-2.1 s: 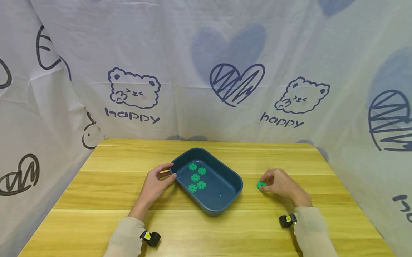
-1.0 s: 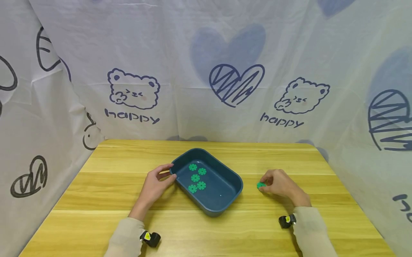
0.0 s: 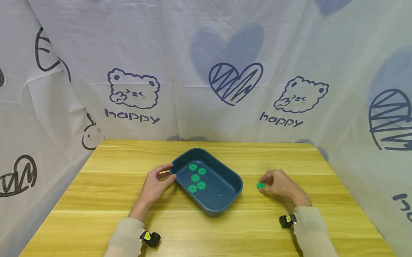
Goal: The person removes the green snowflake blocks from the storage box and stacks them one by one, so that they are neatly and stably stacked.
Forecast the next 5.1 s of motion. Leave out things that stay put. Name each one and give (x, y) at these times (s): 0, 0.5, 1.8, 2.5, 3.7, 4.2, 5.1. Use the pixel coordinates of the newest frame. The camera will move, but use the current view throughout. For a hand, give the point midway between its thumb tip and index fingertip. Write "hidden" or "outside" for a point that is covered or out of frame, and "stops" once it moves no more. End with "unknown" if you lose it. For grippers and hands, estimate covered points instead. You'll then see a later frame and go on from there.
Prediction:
green snowflake block: (192, 188) (192, 188) (192, 188) (192, 188) (192, 189) (190, 187) (194, 172)
right hand: (255, 184) (255, 184) (222, 164) (196, 167) (189, 185) (189, 184) (195, 170)

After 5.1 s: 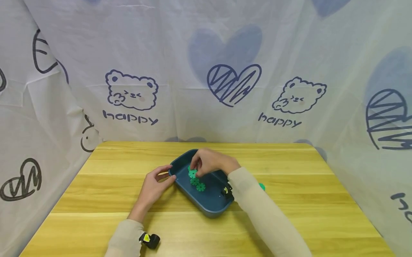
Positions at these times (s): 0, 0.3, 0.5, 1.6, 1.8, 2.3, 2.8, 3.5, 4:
green snowflake block: (192, 173) (197, 170) (202, 168) (238, 172) (243, 174) (253, 176) (258, 179) (260, 183) (260, 185)
right hand: (193, 171) (197, 168) (202, 166) (236, 171) (241, 173) (250, 175) (254, 178) (257, 181) (257, 183)

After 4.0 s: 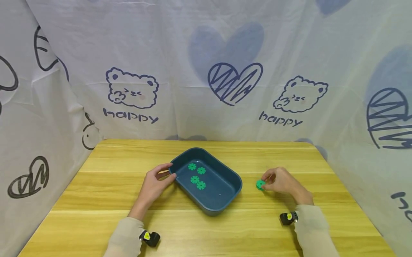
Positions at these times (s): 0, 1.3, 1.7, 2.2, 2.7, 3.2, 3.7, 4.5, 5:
right hand: (257, 181) (256, 183) (256, 183) (256, 183) (256, 181) (247, 172) (226, 165) (199, 165) (193, 172)

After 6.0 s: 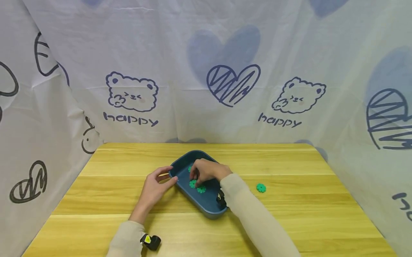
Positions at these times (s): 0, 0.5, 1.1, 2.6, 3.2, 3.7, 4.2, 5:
green snowflake block: (193, 183) (193, 184) (193, 184) (205, 171) (220, 169) (232, 172) (245, 173) (256, 178)
right hand: (192, 181) (192, 182) (191, 182) (203, 170) (217, 169) (229, 171) (241, 172) (251, 176)

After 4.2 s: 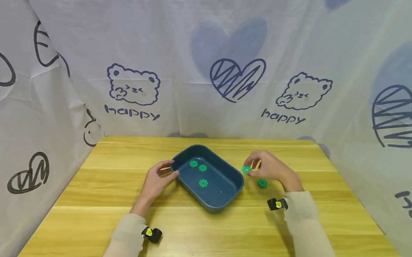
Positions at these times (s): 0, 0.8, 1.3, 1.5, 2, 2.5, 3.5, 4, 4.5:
green snowflake block: (247, 169) (258, 175) (261, 177) (261, 178) (262, 180) stops
right hand: (243, 169) (253, 173) (255, 175) (256, 175) (256, 178) stops

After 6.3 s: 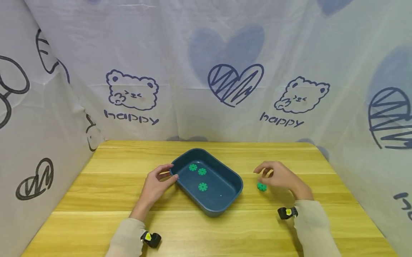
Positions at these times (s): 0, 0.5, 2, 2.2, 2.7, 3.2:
right hand: (253, 174) (232, 164) (198, 179) stops

